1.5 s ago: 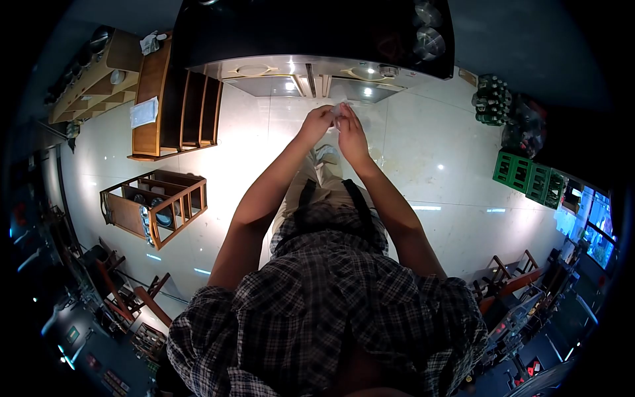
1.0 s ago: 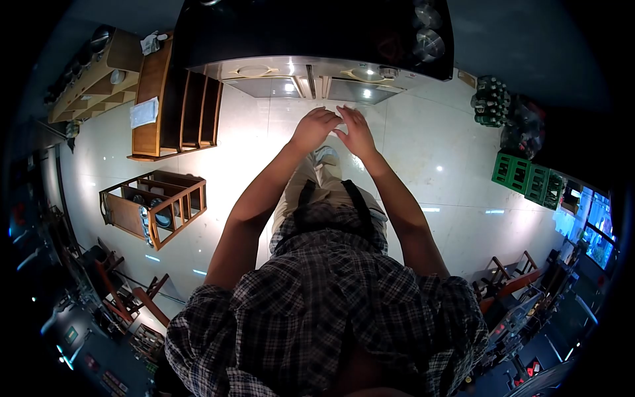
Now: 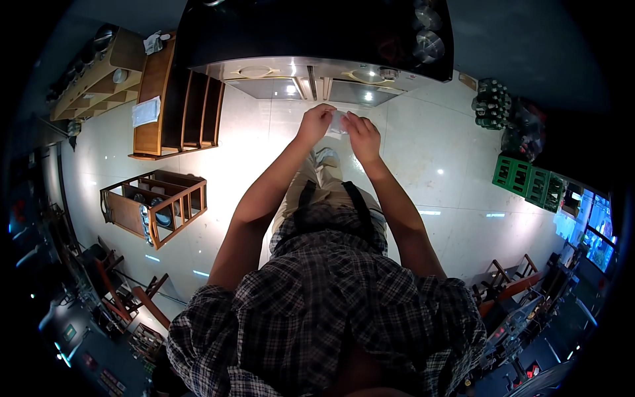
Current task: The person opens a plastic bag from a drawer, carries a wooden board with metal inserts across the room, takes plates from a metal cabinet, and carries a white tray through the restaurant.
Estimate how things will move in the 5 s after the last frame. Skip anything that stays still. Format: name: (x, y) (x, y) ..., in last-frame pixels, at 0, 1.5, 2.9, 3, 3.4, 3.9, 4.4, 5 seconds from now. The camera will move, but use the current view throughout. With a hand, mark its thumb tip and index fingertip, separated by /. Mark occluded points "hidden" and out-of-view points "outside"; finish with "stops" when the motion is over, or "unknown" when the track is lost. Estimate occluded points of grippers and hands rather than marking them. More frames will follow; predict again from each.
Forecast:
clear plastic bag: (337, 122) (341, 126) (343, 124) (342, 128) (339, 128) (346, 133) (314, 137) (212, 204)
left hand: (330, 115)/(334, 108) (337, 124)/(343, 115) (337, 123)/(333, 104) (336, 123)/(333, 105) (334, 121)/(331, 107) (334, 132)/(343, 116) (303, 140)/(306, 129) (204, 206)/(201, 201)
right hand: (349, 129)/(345, 120) (340, 131)/(342, 122) (351, 123)/(347, 121) (349, 124)/(347, 119) (341, 133)/(343, 117) (344, 129)/(344, 114) (316, 144)/(314, 127) (208, 198)/(207, 195)

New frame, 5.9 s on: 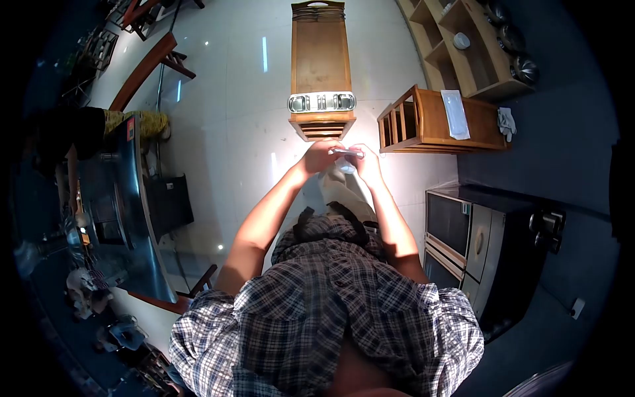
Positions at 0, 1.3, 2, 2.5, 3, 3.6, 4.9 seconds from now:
clear plastic bag: (345, 157) (372, 105) (348, 116) (350, 120) (352, 119) (354, 121) hidden
left hand: (342, 156)/(344, 150) (362, 110)/(368, 104) (338, 123)/(339, 119) (337, 126)/(340, 122) (338, 129)/(343, 123) (339, 132)/(346, 127) (371, 143)/(378, 142)
right hand: (349, 157)/(351, 149) (375, 120)/(377, 112) (356, 127)/(351, 121) (357, 136)/(353, 131) (361, 135)/(356, 133) (361, 135)/(358, 133) (387, 169)/(392, 160)

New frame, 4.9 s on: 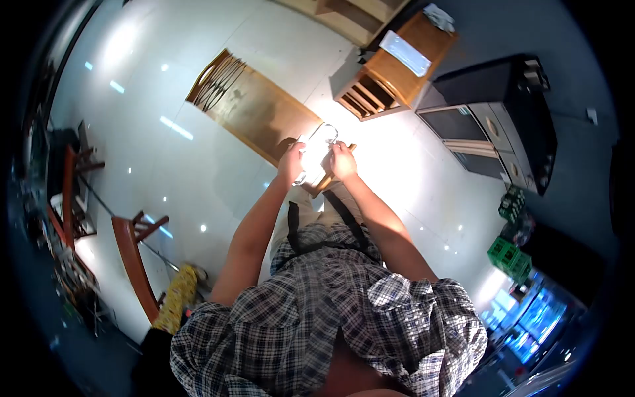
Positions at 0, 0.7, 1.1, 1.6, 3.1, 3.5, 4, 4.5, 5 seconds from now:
metal cabinet drawer: (492, 128) (492, 128) (492, 128) (492, 128) (485, 137) (479, 144) (478, 143) (478, 139) (483, 136)
metal tongs: hidden hidden hidden hidden (522, 131) (522, 131) (494, 125) (478, 123) (485, 121)
left hand: (300, 153)/(304, 147) (379, 156)/(385, 152) (446, 192)/(447, 190) (467, 166)/(468, 164) (479, 156)/(484, 143) (468, 160)/(472, 149) (467, 164)/(471, 152) (468, 165)/(472, 152) (473, 151)/(479, 137)
right hand: (335, 157)/(334, 146) (403, 173)/(408, 162) (449, 207)/(456, 202) (464, 196)/(467, 193) (485, 156)/(488, 150) (479, 168)/(482, 162) (464, 147)/(464, 139) (463, 143)/(463, 138) (486, 155)/(486, 152)

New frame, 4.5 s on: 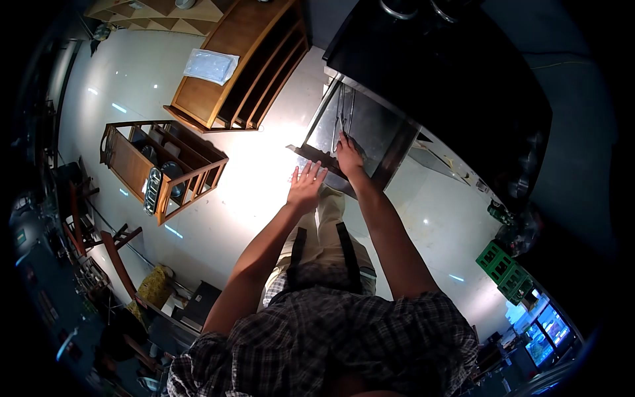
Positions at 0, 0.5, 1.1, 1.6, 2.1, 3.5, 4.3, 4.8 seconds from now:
metal cabinet drawer: (352, 142) (362, 135) (366, 104) stops
metal tongs: (343, 117) (356, 109) hidden hidden hidden hidden hidden hidden
left hand: (315, 192)/(324, 170) (329, 167)/(340, 142) (315, 163)/(323, 143) (285, 177)/(286, 157) (189, 242)/(182, 233) (115, 224)/(113, 217) (86, 178)/(87, 172) (92, 161)/(95, 156)
right hand: (338, 150)/(339, 141) (358, 170)/(357, 165) (399, 125)/(394, 120) (407, 119)/(400, 112) (229, 199)/(225, 194) (164, 189)/(172, 188) (113, 175)/(116, 168) (106, 158)/(109, 155)

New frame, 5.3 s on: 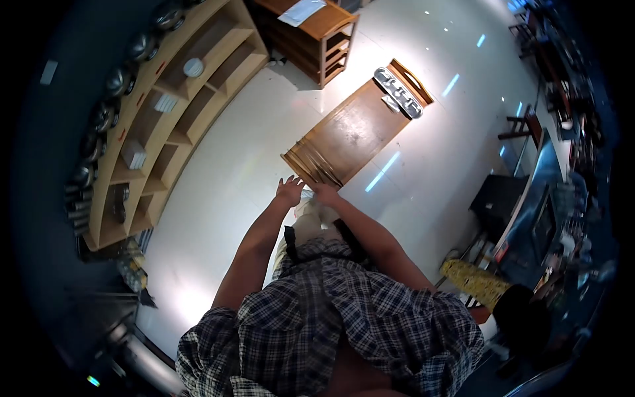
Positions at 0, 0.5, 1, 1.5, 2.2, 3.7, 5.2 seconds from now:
wooden serving cart: (354, 129) (354, 132) (356, 132) (355, 134) (343, 155) (314, 203) (282, 269)
left hand: (297, 195)/(304, 182) (295, 186)/(302, 175) (292, 177)/(298, 171) (291, 175)/(297, 169) (284, 211)/(291, 203) (266, 271)/(269, 267) (245, 319)/(248, 316)
right hand: (314, 196)/(311, 189) (309, 202)/(311, 188) (308, 191)/(310, 185) (309, 190)/(309, 188) (304, 224)/(304, 221) (288, 281)/(289, 279) (262, 328)/(262, 328)

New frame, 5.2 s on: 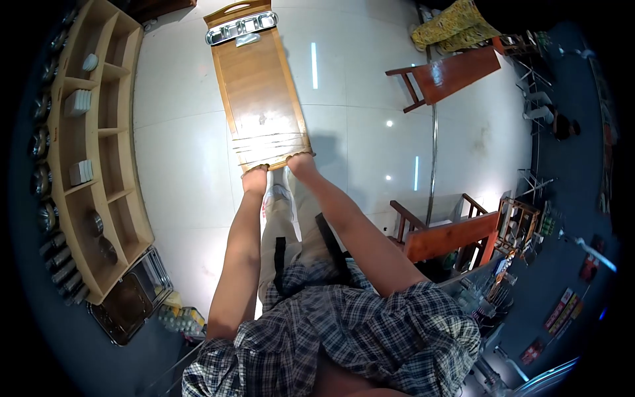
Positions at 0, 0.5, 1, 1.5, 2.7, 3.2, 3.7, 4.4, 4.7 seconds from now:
wooden serving cart: (259, 92) (261, 134) (270, 180) (271, 232) (301, 318) (310, 338) (316, 353) (324, 367) (322, 372)
left hand: (262, 173)/(264, 170) (262, 213)/(263, 210) (271, 252)/(272, 248) (270, 286)/(271, 283) (296, 343)/(296, 339) (304, 357)/(304, 354) (310, 368)/(310, 365) (320, 378)/(320, 376) (319, 383)/(319, 381)
right hand: (291, 161)/(292, 162) (291, 205)/(291, 203) (298, 245)/(297, 243) (295, 282)/(295, 281) (317, 341)/(316, 339) (322, 353)/(322, 353) (326, 364)/(326, 364) (334, 374)/(333, 373) (333, 378)/(332, 377)

